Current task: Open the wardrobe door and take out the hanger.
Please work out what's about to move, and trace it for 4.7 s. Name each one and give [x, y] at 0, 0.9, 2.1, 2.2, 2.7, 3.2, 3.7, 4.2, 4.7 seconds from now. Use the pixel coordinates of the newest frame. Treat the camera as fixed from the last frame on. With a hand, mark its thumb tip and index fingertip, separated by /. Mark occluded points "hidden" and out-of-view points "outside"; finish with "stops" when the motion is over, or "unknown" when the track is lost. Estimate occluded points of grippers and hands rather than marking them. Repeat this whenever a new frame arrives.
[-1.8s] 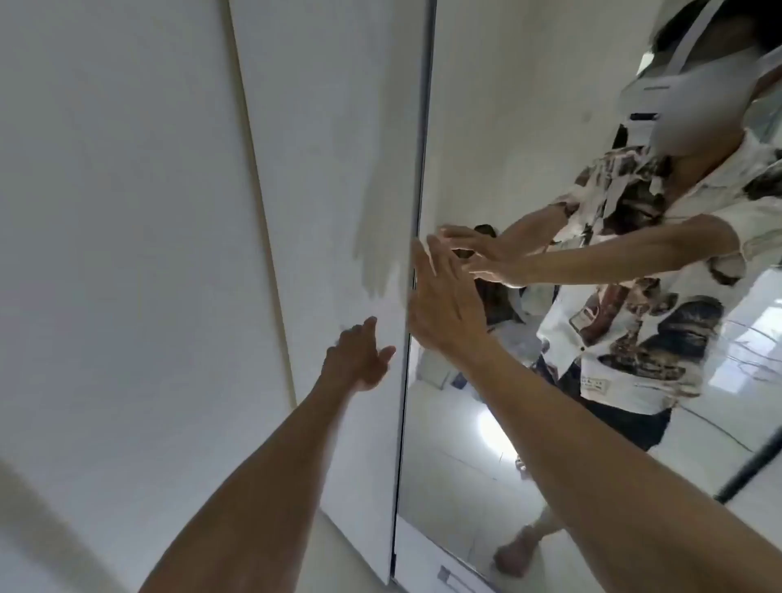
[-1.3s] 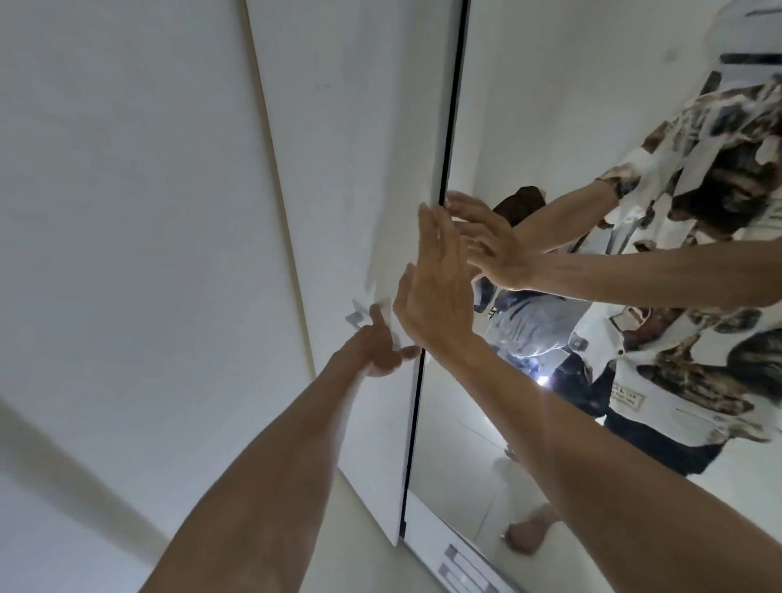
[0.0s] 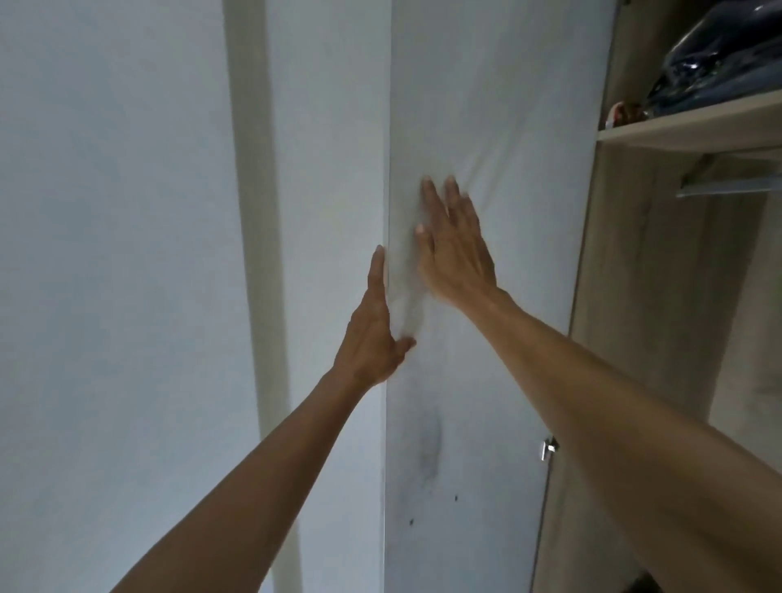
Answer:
white wardrobe door: [489, 293] [489, 276] [479, 269] stops
left hand: [430, 330]/[376, 249] [391, 341]/[381, 244] outside/[768, 378] outside outside unknown
right hand: [424, 224]/[431, 179] [413, 225]/[420, 183] outside outside outside unknown

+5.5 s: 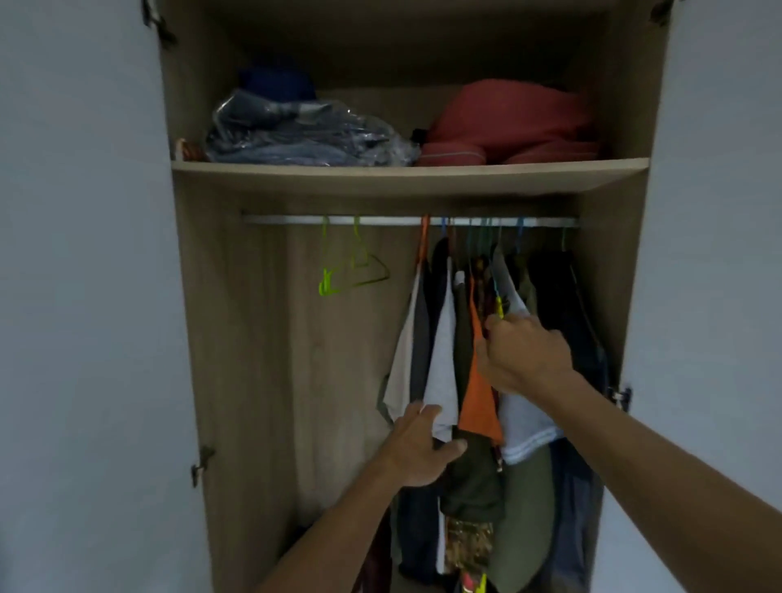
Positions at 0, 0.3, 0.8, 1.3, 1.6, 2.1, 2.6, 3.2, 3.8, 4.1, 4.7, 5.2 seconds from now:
green plastic hanger: [362, 267] [362, 267] [362, 267] [353, 268] [353, 270] [356, 269] [356, 271] [359, 274] [369, 263] [373, 277] [381, 287] [341, 320]
green plastic hanger: [325, 269] [325, 269] [325, 269] [325, 269] [320, 266] [320, 268] [315, 266] [315, 260] [310, 264] [307, 268] [315, 262] [344, 255]
left hand: [471, 440]/[439, 408] [359, 397]/[345, 376] [303, 247]/[283, 239] [338, 235]/[313, 199] [328, 240]/[320, 211] [324, 241]/[320, 215] [319, 241]/[317, 214] [314, 231]/[312, 211] [315, 235]/[313, 213] [315, 234]/[311, 210] [329, 228]/[307, 207] [320, 270]/[312, 307]
right hand: [479, 337]/[492, 333] [394, 305]/[406, 301] [349, 259]/[359, 257] [339, 241]/[362, 238] [343, 251]/[355, 246] [350, 241]/[358, 240] [352, 248]/[360, 241] [352, 248]/[357, 240] [354, 228]/[364, 223] [356, 241]/[362, 245] [367, 253]/[372, 259] [336, 284]/[348, 294]

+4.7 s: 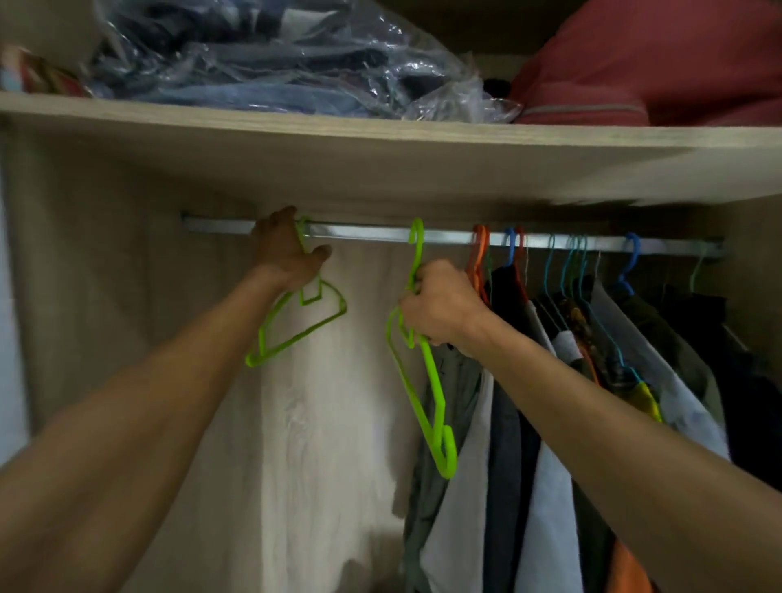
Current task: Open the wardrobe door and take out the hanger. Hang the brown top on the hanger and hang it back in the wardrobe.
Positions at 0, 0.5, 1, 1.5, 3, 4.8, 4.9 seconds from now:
green plastic hanger: [419, 352] [382, 465] hidden hidden hidden hidden hidden
green plastic hanger: [303, 306] [388, 324] hidden hidden hidden hidden hidden
left hand: [328, 246]/[291, 211] [326, 354]/[300, 430] unknown
right hand: [404, 297]/[412, 307] [367, 396]/[396, 418] unknown

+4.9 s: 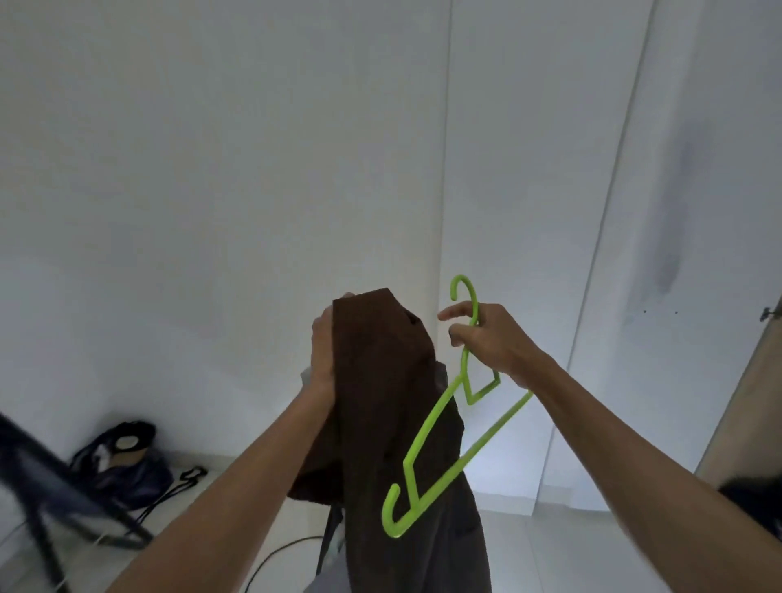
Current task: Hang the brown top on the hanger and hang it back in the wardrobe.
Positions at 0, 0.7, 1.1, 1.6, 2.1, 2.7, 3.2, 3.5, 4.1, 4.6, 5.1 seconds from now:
green plastic hanger: [464, 397] [396, 357] [359, 380] [356, 361] [363, 362] [390, 346] [353, 320] [303, 336] [294, 288] [300, 286] [233, 306]
brown long-sleeved top: [391, 428] [301, 402] [303, 414] [299, 427] [337, 423] [333, 426] [237, 442] [235, 424] [270, 413] [265, 422] [256, 420]
left hand: [387, 338]/[364, 342] [311, 298]/[307, 310] [282, 268]/[291, 284] [290, 306]/[281, 323] [321, 363]/[309, 349] [296, 292]/[294, 305] [250, 311]/[260, 312] [268, 281]/[269, 298] [277, 256]/[270, 276] [286, 249]/[282, 265] [220, 273]/[222, 299]
right hand: [451, 336]/[438, 323] [389, 295]/[383, 300] [326, 312]/[362, 333] [351, 311]/[359, 315] [339, 308]/[357, 301] [352, 286]/[378, 290] [331, 262]/[359, 287] [285, 264]/[293, 293] [309, 263]/[323, 251] [335, 372]/[332, 369] [358, 294]/[357, 312]

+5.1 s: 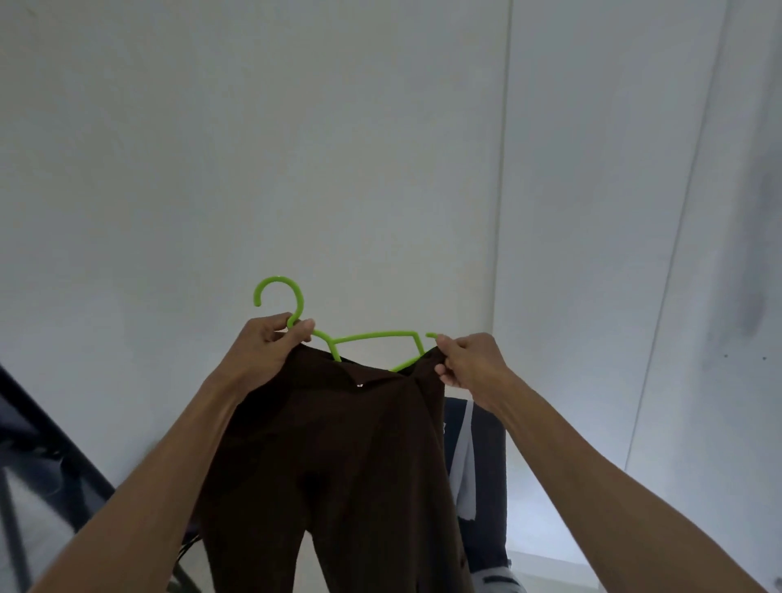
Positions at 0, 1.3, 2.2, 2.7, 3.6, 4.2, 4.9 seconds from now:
green plastic hanger: [320, 348] [345, 356] [426, 336] [430, 333] [399, 330] [375, 324] [430, 315]
brown long-sleeved top: [348, 471] [372, 474] [417, 460] [420, 457] [399, 456] [377, 449] [418, 441]
left hand: [314, 317]/[312, 342] [340, 315]/[336, 341] [371, 328]/[378, 336] [337, 360]/[329, 363] [353, 323]/[352, 334] [328, 320]/[331, 323] [380, 307]/[377, 318]
right hand: [438, 338]/[438, 356] [411, 347]/[410, 357] [424, 232]/[415, 240] [434, 229]/[423, 241] [405, 227]/[393, 231] [462, 348]/[463, 317] [483, 314]/[494, 323]

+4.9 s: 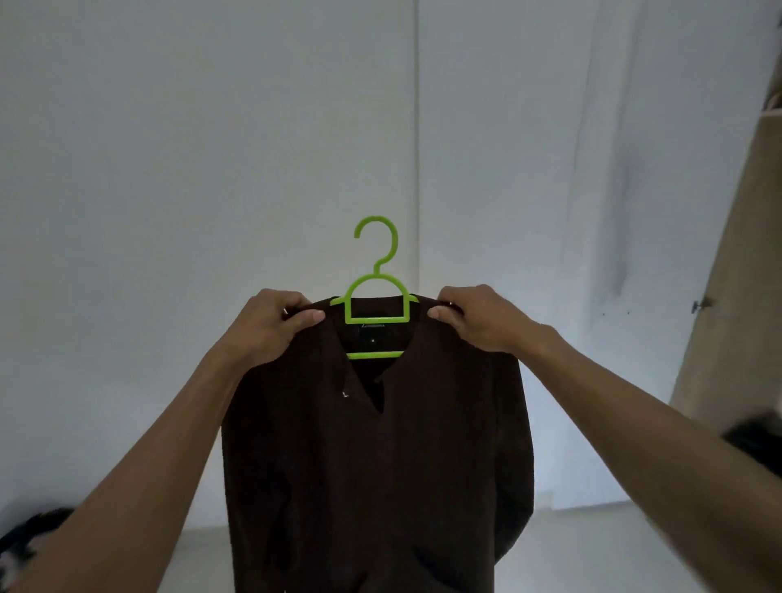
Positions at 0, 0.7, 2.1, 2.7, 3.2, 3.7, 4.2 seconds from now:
green plastic hanger: [376, 314] [608, 308] outside outside outside outside outside
brown long-sleeved top: [379, 452] [587, 439] outside outside outside outside outside
left hand: [321, 311]/[317, 323] [555, 298]/[548, 303] outside outside outside outside outside
right hand: [431, 308]/[443, 316] [661, 312]/[674, 323] outside outside outside outside outside

